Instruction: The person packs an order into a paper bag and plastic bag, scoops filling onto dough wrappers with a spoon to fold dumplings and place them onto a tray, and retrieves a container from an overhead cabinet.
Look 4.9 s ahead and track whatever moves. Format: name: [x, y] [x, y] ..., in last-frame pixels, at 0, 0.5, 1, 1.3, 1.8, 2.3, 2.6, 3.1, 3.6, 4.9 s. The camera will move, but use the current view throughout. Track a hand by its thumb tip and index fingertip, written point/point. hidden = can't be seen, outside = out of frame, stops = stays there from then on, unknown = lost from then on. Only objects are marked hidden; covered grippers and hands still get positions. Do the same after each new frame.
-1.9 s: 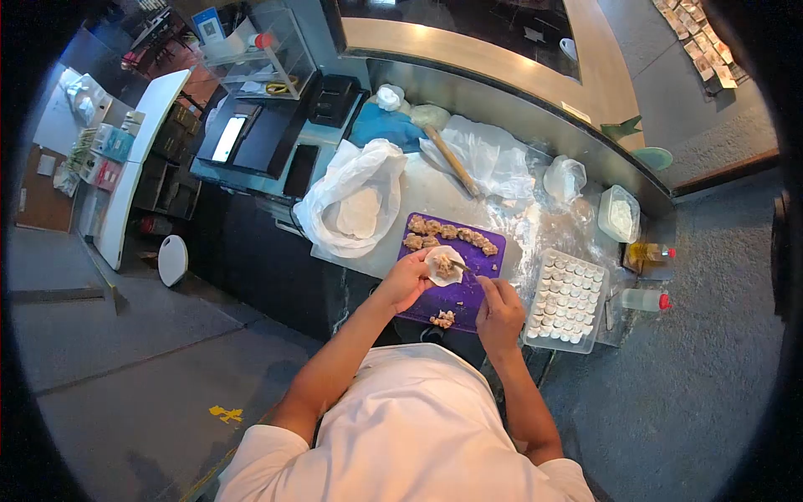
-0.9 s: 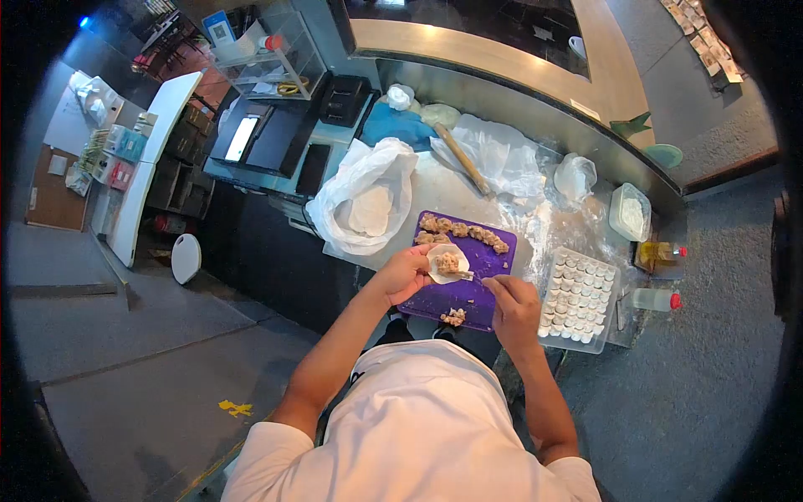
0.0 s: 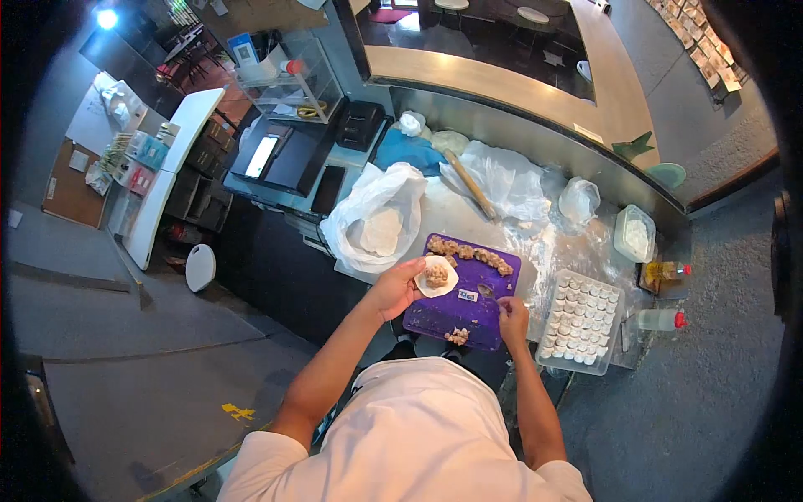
round dumpling wrapper with filling: [435, 276] [454, 290] [455, 293] [458, 307] [451, 305] [451, 306] [452, 314] [445, 308] [440, 310] [430, 330]
left hand: [422, 261]/[439, 261] [441, 267]/[459, 269] [448, 266]/[451, 267] [460, 291]/[467, 284] [446, 299]/[455, 286] [437, 306]/[441, 295] [442, 310]/[447, 301] [434, 309]/[435, 297] [429, 310]/[432, 302] [422, 333]/[424, 322]
right hand: [500, 305]/[501, 301] [465, 319]/[458, 311] [469, 332]/[463, 319] [469, 311]/[472, 300] [457, 301]/[471, 289] [468, 321]/[483, 303] [456, 323]/[468, 308] [455, 314]/[466, 299] [445, 315]/[452, 304] [436, 328]/[442, 320]

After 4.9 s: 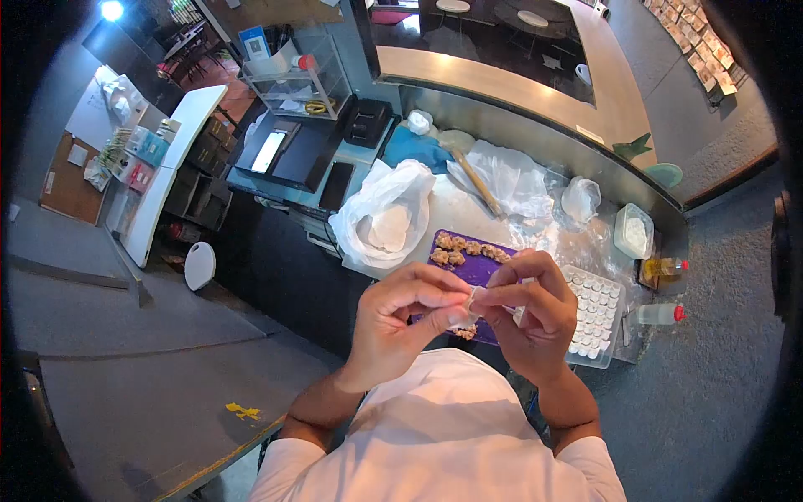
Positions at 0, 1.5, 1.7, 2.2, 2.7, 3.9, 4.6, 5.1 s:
round dumpling wrapper with filling: [470, 307] [482, 302] [498, 303] [532, 298] [544, 317] [575, 327] [579, 339] [613, 364]
left hand: [462, 312]/[464, 301] [464, 328]/[466, 315] [463, 330]/[467, 314] [490, 311]/[491, 298] [490, 331]/[492, 314] [510, 340]/[517, 325] [523, 344]/[530, 319] [544, 398]/[551, 290]
right hand: [474, 306]/[485, 297] [482, 309]/[494, 290] [488, 306]/[504, 293] [506, 310]/[525, 302] [519, 315]/[532, 310] [536, 327]/[555, 321] [526, 355]/[548, 346] [545, 359]/[567, 354]

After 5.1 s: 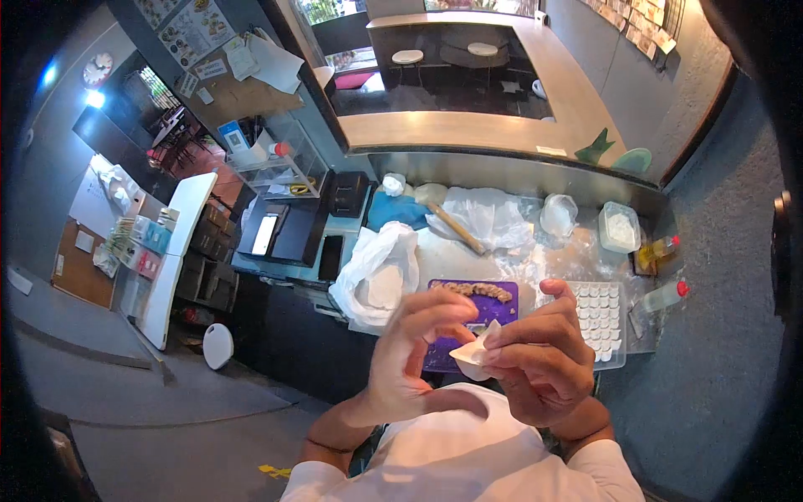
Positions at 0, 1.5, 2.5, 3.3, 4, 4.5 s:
round dumpling wrapper with filling: [476, 355] [613, 358] stops
left hand: [487, 399]/[462, 313] [430, 370]/[426, 343] [430, 370]/[420, 350] [382, 269]/[377, 259] [386, 265]/[385, 256] [375, 282]/[376, 277]
right hand: [483, 368]/[492, 359] [621, 356]/[621, 354] [625, 349]/[625, 344] [501, 336]/[502, 326] stops

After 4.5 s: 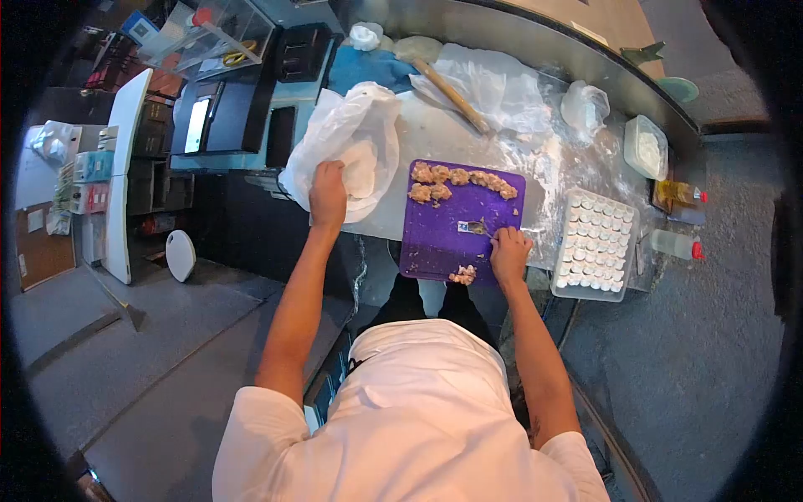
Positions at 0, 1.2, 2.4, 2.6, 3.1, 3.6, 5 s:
metal spoon: [487, 233] [458, 272] [523, 221] [532, 213] [496, 252] [494, 277] [464, 292]
round white dough wrapper: hidden [369, 276] [418, 319] [434, 308] [466, 292] [471, 289] [447, 299]
small clump of meat filling: [463, 275] [463, 275] [463, 275] [463, 275] [463, 275] [474, 280] [448, 295]
left hand: [338, 171]/[340, 163] [356, 273]/[348, 258] [407, 314]/[407, 308] [427, 305]/[426, 295] [460, 295]/[460, 282] [466, 292]/[467, 275] [444, 302]/[444, 285]
right hand: [494, 240]/[498, 236] [471, 277]/[467, 271] [526, 253]/[523, 249] [543, 221]/[542, 219] [507, 262]/[507, 258] [507, 283]/[507, 279] [481, 298]/[474, 292]

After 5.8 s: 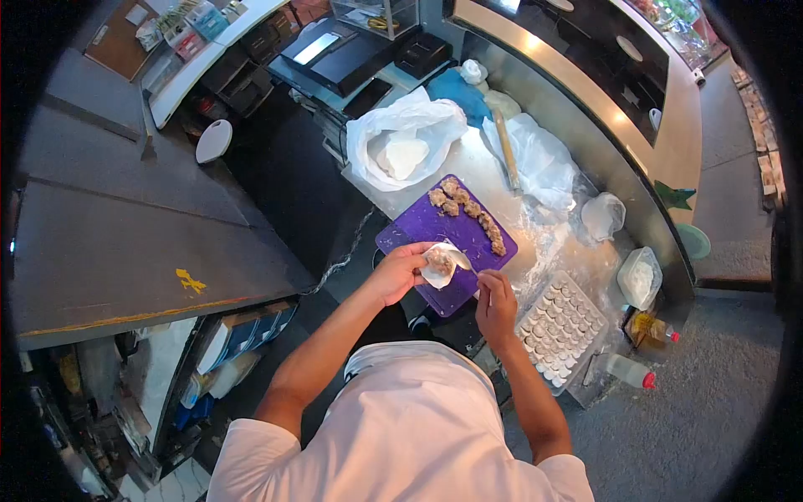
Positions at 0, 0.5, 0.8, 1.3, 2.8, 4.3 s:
metal spoon: [469, 267] [461, 268] [462, 269] [485, 250] [235, 381] [140, 427]
round white dough wrapper: [439, 265] [437, 267] [431, 266] [422, 275] [199, 446] [168, 476]
small clump of meat filling: [442, 265] [441, 265] [437, 263] [425, 270] [215, 430] [179, 469]
left hand: [431, 259]/[444, 249] [434, 259]/[447, 251] [426, 258]/[441, 250] [407, 256]/[424, 251] [196, 453]/[195, 442] [168, 480]/[167, 474]
right hand: [483, 285]/[481, 276] [483, 289]/[477, 274] [490, 287]/[481, 274] [472, 276]/[470, 268] [238, 384]/[240, 380] [139, 426]/[140, 423]

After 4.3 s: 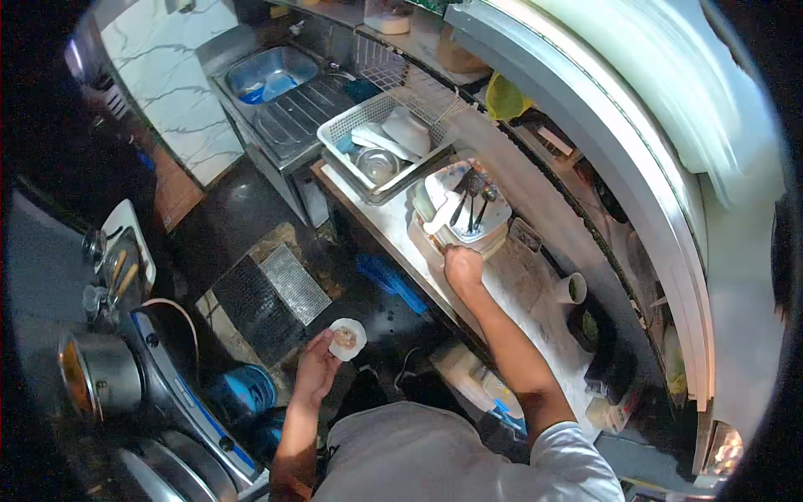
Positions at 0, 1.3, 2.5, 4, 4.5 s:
metal spoon: [440, 247] [492, 265] [491, 186] [432, 262] [415, 266]
round white dough wrapper: [345, 339] [411, 288] [372, 267] [401, 252] [394, 255]
small clump of meat filling: [345, 338] [411, 287] [372, 266] [401, 251] [393, 255]
left hand: [327, 331]/[343, 329] [399, 277]/[412, 277] [358, 257]/[371, 258] [379, 236]/[401, 237] [373, 238]/[393, 238]
right hand: [450, 255]/[450, 256] [500, 266]/[498, 270] [499, 186]/[501, 188] [463, 299]/[452, 281] [456, 302]/[441, 285]

